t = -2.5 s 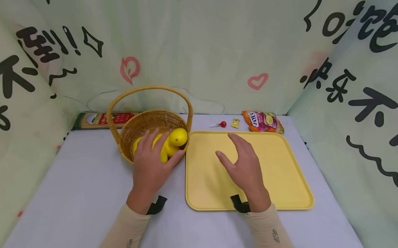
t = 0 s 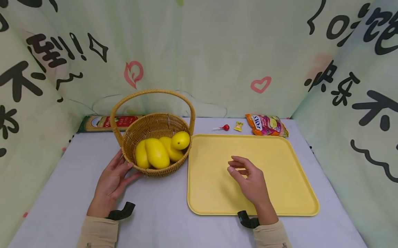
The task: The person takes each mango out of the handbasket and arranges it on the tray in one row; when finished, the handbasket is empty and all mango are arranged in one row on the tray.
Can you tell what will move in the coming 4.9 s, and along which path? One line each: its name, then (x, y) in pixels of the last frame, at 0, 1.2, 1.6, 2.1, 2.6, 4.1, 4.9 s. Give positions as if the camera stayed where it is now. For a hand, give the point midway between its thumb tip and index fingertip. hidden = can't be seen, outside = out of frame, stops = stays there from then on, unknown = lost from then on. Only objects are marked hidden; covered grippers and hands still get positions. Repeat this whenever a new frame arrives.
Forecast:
yellow mango: (181, 141) (181, 141) (181, 141) (178, 143) (178, 142) (197, 140) (220, 149)
right hand: (234, 162) (192, 144) (183, 144) (180, 143) (182, 141) (206, 141) (229, 150)

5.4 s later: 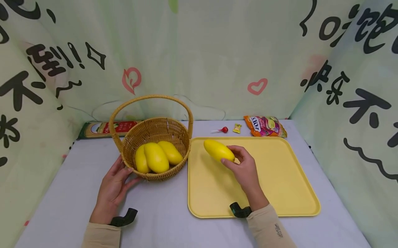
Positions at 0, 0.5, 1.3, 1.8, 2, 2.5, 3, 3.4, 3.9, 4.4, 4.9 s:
yellow mango: (219, 151) (214, 154) (209, 159) (207, 161) (206, 162) (204, 165) (202, 167) (200, 167) (194, 168) stops
right hand: (229, 152) (224, 154) (217, 157) (215, 160) (213, 161) (211, 166) (210, 167) (212, 166) (226, 157) (212, 137) (176, 139)

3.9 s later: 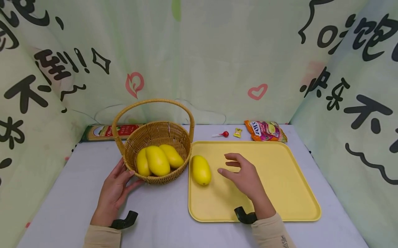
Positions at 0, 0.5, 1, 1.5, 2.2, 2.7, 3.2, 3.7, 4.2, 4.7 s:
yellow mango: (157, 161) (157, 161) (157, 161) (157, 161) (154, 161) (156, 159) (169, 152) (184, 148) (198, 150) (208, 152)
right hand: (226, 161) (213, 141) (177, 143) (159, 154) (157, 161) (159, 159) (170, 150) (184, 146) (198, 147) (210, 148)

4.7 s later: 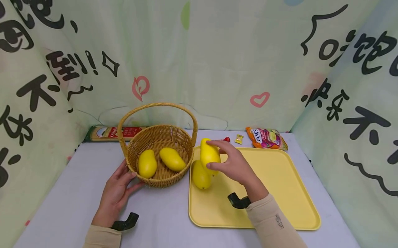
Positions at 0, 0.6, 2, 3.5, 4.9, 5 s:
yellow mango: (210, 156) (221, 163) (227, 168) hidden (222, 174) (222, 174)
right hand: (212, 153) (223, 159) (228, 164) unknown

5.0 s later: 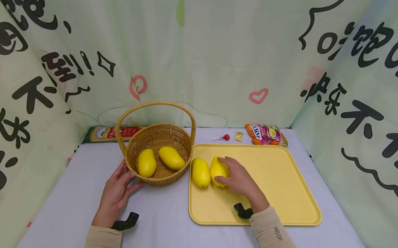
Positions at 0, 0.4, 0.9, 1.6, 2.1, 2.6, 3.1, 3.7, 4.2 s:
right hand: (222, 167) (225, 165) (234, 164) (216, 158) (190, 154) (175, 151) (170, 155) (171, 161) (171, 161)

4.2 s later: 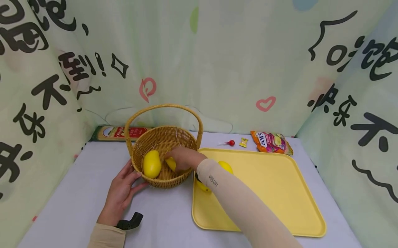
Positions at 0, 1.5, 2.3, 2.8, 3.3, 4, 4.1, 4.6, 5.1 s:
yellow mango: (172, 163) (173, 155) (187, 155) (200, 159) (220, 166) (243, 177) (245, 177) (251, 177) (249, 178)
right hand: (176, 164) (177, 156) (189, 154) (201, 159) (223, 163) (245, 173) (247, 174) (254, 173) (252, 173)

